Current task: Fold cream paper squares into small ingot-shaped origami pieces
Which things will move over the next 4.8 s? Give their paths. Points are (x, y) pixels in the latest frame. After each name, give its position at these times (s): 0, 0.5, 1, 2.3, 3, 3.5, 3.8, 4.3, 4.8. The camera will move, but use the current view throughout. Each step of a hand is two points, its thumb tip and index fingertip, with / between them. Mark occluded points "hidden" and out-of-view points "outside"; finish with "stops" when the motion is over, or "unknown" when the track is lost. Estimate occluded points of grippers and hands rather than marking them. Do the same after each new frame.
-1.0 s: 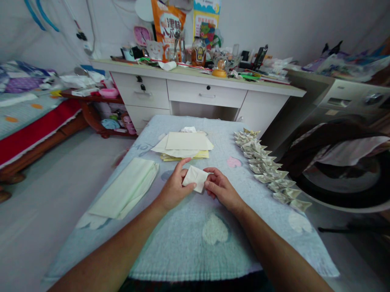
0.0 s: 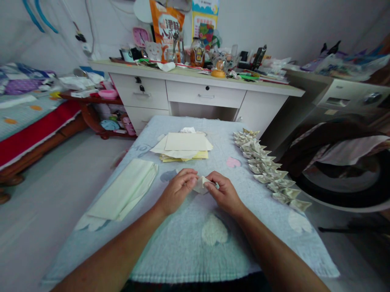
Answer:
small folded cream paper: (202, 184) (200, 192) (197, 195) (199, 194) (199, 197) (199, 199) stops
left hand: (196, 179)/(201, 181) (199, 184)/(200, 184) (200, 184)/(198, 187) (199, 185)/(197, 187) (201, 191)/(198, 190) (200, 193)/(199, 190) (199, 194)/(203, 188) (202, 187)/(198, 194) (203, 190)/(199, 194)
right hand: (205, 184)/(204, 188) (201, 192)/(204, 185) (203, 187)/(204, 189) (205, 182)/(204, 183) (201, 187)/(203, 190) (201, 188)/(204, 190) (203, 186)/(207, 189) stops

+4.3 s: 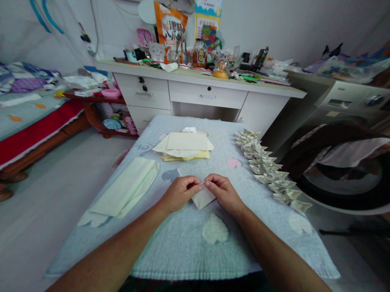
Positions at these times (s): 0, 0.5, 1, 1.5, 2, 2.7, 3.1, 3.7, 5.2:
small folded cream paper: (203, 196) (203, 196) (202, 188) (199, 184) (199, 185) (200, 183) (200, 182) (203, 186) (201, 183)
left hand: (203, 186)/(198, 193) (204, 188)/(200, 193) (202, 187)/(197, 190) (202, 188)/(199, 181) (197, 181)/(196, 181) (196, 182)/(197, 182) (196, 182)/(197, 184) (197, 188)/(200, 191) (206, 203)/(204, 204)
right hand: (205, 183)/(206, 188) (204, 184)/(207, 188) (204, 183)/(206, 188) (201, 188)/(204, 191) (205, 184)/(208, 189) (210, 184)/(207, 184) (210, 185)/(209, 185) (213, 183)/(209, 184) (201, 176)/(211, 171)

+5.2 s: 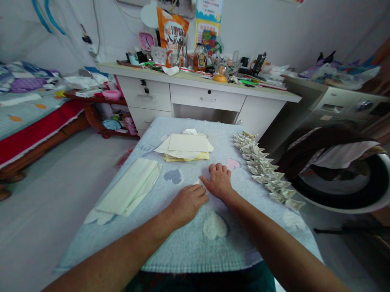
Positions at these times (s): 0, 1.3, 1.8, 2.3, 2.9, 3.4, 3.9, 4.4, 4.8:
small folded cream paper: (202, 182) (196, 188) (197, 191) (200, 189) (201, 190) (202, 189) (201, 190) stops
left hand: (206, 202)/(204, 203) (199, 207)/(204, 200) (197, 217)/(201, 199) (195, 218)/(201, 202) (196, 217)/(201, 201) (195, 205)/(200, 194) (199, 195)/(199, 193) (198, 196)/(198, 196) (194, 193)/(194, 193)
right hand: (202, 177)/(211, 171) (203, 188)/(196, 186) (201, 193)/(195, 183) (205, 186)/(205, 172) (198, 179)/(203, 161) (210, 197)/(204, 186) (206, 194)/(202, 191) (206, 193)/(202, 193) (205, 192)/(205, 193)

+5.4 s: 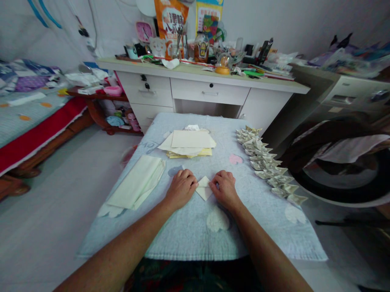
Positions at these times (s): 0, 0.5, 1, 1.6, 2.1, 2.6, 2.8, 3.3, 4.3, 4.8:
left hand: (197, 184)/(196, 186) (196, 184)/(194, 187) (195, 183)/(194, 187) (198, 187)/(205, 183) (196, 185)/(195, 185) (194, 186)/(195, 188) (194, 184)/(195, 187) (194, 185)/(194, 188) (190, 182)/(192, 182) (200, 193)/(207, 187)

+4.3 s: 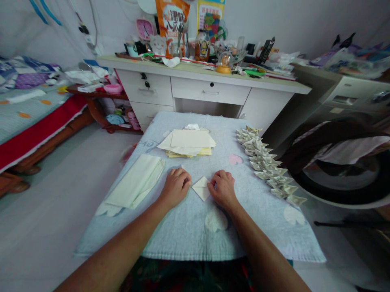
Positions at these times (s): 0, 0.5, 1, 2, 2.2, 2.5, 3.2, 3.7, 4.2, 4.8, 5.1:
left hand: (189, 181)/(191, 182) (199, 192)/(206, 187) (199, 194)/(206, 188) (199, 196)/(206, 189) (199, 196)/(205, 189) (199, 195)/(205, 189) (200, 196)/(204, 192) (188, 198)/(194, 194) (192, 194)/(197, 190) stops
right hand: (209, 184)/(212, 186) (209, 184)/(212, 187) (211, 184)/(213, 187) (211, 184)/(215, 177) (212, 184)/(215, 172) (216, 185)/(216, 171) (212, 190)/(201, 187) (207, 191)/(203, 191) (201, 201)/(200, 192) (208, 199)/(206, 190) (219, 195)/(217, 189)

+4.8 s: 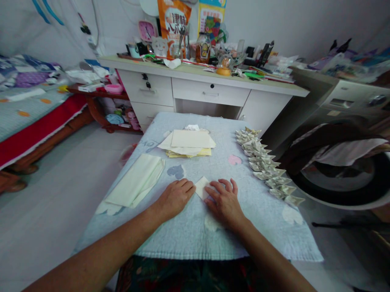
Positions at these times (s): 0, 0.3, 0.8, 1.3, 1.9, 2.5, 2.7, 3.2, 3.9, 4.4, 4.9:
small folded cream paper: (202, 188) (204, 188) (203, 188) (201, 171) (203, 176) stops
left hand: (192, 194)/(195, 191) (191, 193)/(195, 191) (200, 184)/(202, 178) (200, 174)/(198, 172) (201, 180)/(203, 171) (196, 186)/(198, 186) (196, 184)/(196, 187) (197, 181)/(194, 184) (195, 180)/(192, 181) (195, 179)/(192, 181) (196, 179)/(200, 175)
right hand: (207, 199)/(205, 190) (219, 195)/(216, 189) (207, 185)/(209, 182) (207, 177)/(212, 166) (211, 180)/(208, 178) (211, 187)/(205, 185) (210, 186)/(206, 185) (209, 180)/(209, 181) stops

